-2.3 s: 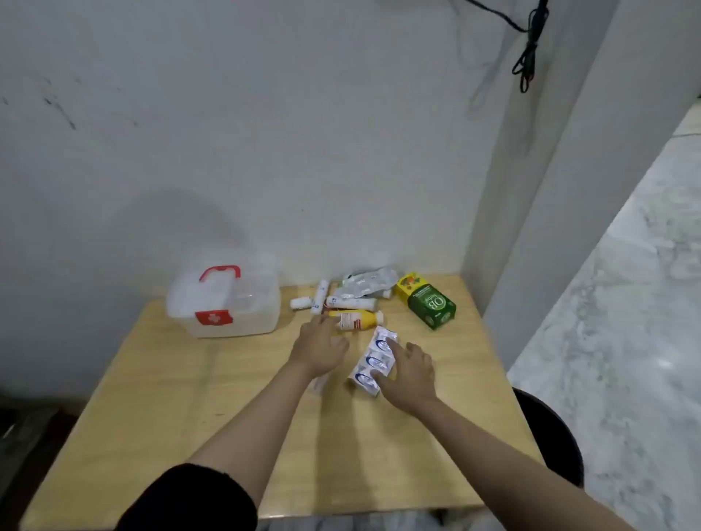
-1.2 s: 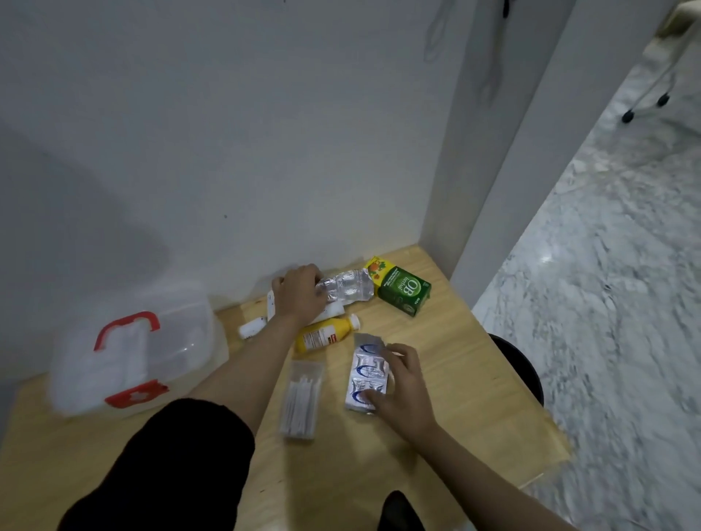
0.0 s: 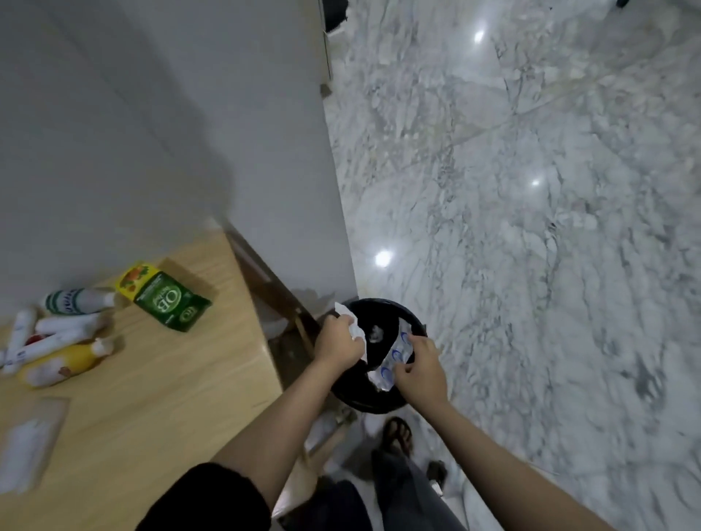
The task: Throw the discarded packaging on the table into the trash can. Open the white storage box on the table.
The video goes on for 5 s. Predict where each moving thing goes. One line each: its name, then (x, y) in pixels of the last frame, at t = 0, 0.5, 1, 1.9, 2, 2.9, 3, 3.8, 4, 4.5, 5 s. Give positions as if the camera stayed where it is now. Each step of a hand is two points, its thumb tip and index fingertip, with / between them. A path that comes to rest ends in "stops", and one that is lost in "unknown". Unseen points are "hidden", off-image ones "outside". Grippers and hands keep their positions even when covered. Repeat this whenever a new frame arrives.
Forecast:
crumpled silver foil packet: (352, 328) (390, 338) hidden hidden hidden hidden hidden hidden hidden hidden hidden
left hand: (356, 336)/(350, 319) (376, 345)/(363, 321) (274, 352)/(264, 317) outside outside outside outside outside outside outside outside
right hand: (400, 357)/(406, 338) (414, 357)/(417, 349) (304, 333)/(307, 313) outside outside outside outside outside outside outside outside

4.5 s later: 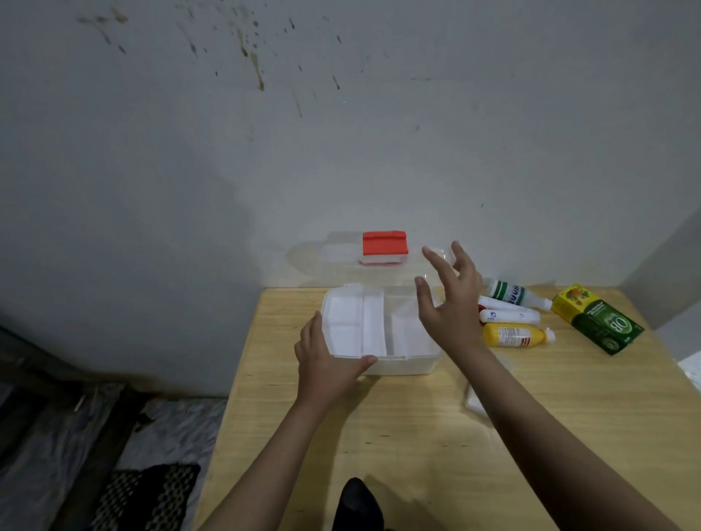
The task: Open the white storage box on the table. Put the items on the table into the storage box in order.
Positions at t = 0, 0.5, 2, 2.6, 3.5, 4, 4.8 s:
green and yellow carton: (597, 319) (597, 319) (583, 315) (432, 310) (394, 323) (390, 324) (388, 322)
left hand: (375, 358)/(319, 310) (370, 351)/(326, 309) (371, 355)/(330, 321) (366, 352)/(326, 318) stops
right hand: (419, 278)/(424, 249) (421, 258)/(434, 227) (572, 343)/(587, 331) (450, 331)/(443, 307) (403, 342)/(393, 318) (400, 335)/(390, 318) (389, 324)/(390, 306)

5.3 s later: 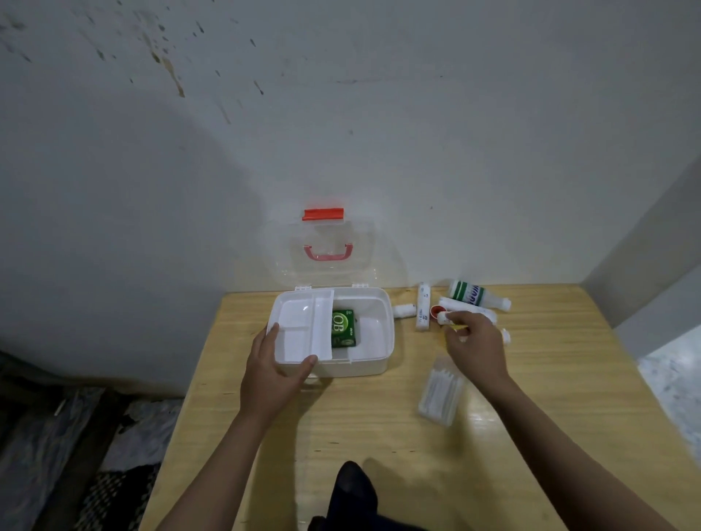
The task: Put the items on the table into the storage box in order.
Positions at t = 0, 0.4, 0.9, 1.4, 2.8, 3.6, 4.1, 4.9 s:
clear plastic case of swabs: (442, 392) (443, 391) (450, 381) (408, 312) (359, 305) (356, 306) (342, 312) (337, 315)
right hand: (447, 327)/(447, 316) (432, 403)/(442, 357) (440, 374)/(440, 348) (412, 313)/(420, 298) (367, 325)/(371, 316) (361, 323)/(368, 295) (351, 318)/(356, 310) (434, 329)/(433, 313)

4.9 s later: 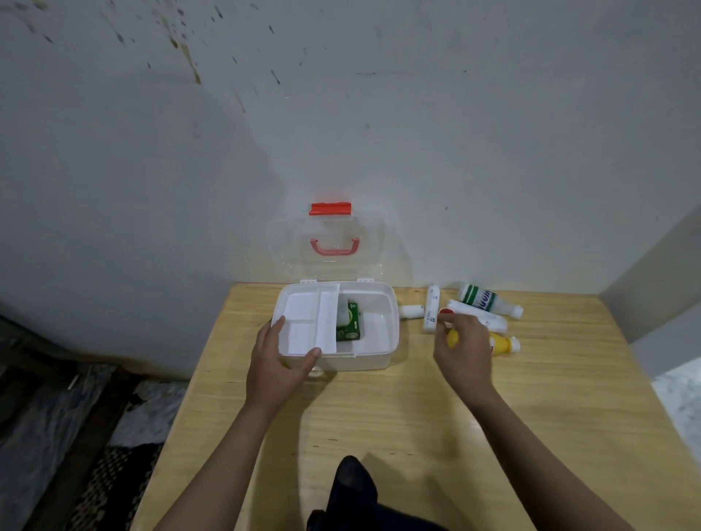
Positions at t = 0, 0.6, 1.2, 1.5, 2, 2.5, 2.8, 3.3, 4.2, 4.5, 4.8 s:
yellow bottle with white cap: (483, 343) (471, 351) (389, 329) (371, 337) stops
pair of white wrapped bandage rolls: (480, 317) (480, 317) (480, 317) (480, 317) (480, 317) (476, 319) (478, 320) (479, 299) (371, 302) stops
right hand: (441, 332)/(441, 317) (479, 374)/(493, 357) (399, 333)/(404, 317) (372, 334)/(370, 316) (414, 332)/(417, 321) (479, 340)/(486, 325) (477, 342)/(484, 326) (476, 319)/(487, 301) (390, 301)/(371, 294) (385, 301)/(376, 290) (384, 300)/(378, 288)

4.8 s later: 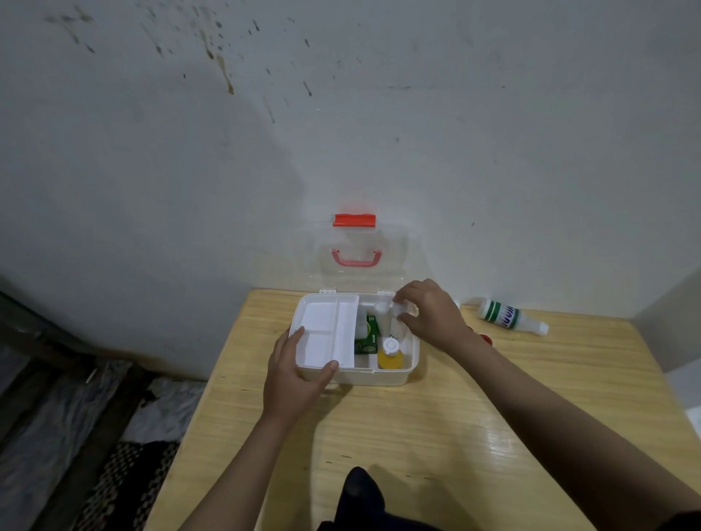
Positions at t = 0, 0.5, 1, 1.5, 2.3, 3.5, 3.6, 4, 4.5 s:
white bottle with green label: (512, 317) (503, 312) (508, 322) (510, 303) (400, 325) stops
pair of red tape rolls: (484, 339) (484, 339) (484, 339) (484, 339) (484, 339) (474, 337) (476, 333) (410, 296) (317, 308)
right hand: (404, 314)/(398, 302) (508, 326)/(509, 307) (524, 346)/(526, 332) (532, 316)/(537, 310) (400, 320)/(404, 308) (465, 340)/(466, 333) (465, 334)/(466, 328) (398, 305)/(400, 291) (311, 310)/(313, 307)

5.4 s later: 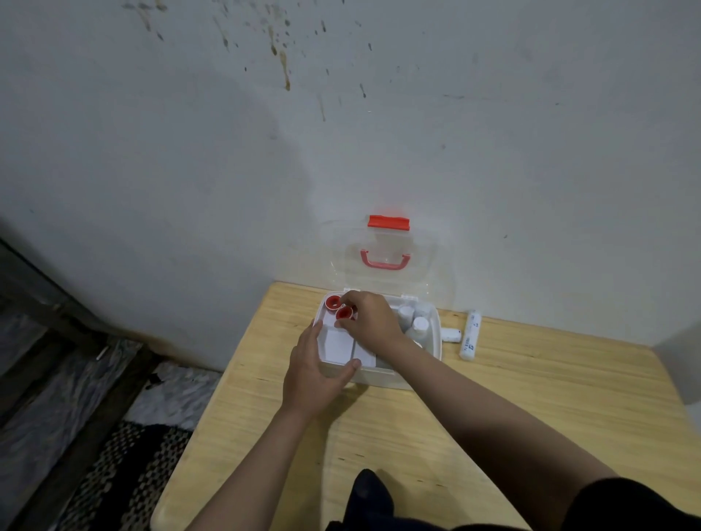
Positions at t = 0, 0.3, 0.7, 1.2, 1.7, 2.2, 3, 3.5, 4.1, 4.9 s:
short white gauze roll: (451, 335) (451, 335) (451, 335) (450, 335) (457, 345) (464, 349) (337, 338) (334, 344) stops
long white wrapped bandage roll: (470, 335) (470, 335) (470, 335) (470, 335) (470, 335) (470, 335) (470, 335) (480, 339) (473, 303) (362, 323)
right hand: (337, 320)/(339, 306) (339, 322)/(340, 310) (387, 303)/(386, 291) (452, 348)/(457, 325) (459, 351)/(463, 344) (466, 353)/(472, 348) (340, 333)/(342, 322) (471, 341)/(471, 332) (472, 329)/(478, 317) (359, 339)/(363, 335)

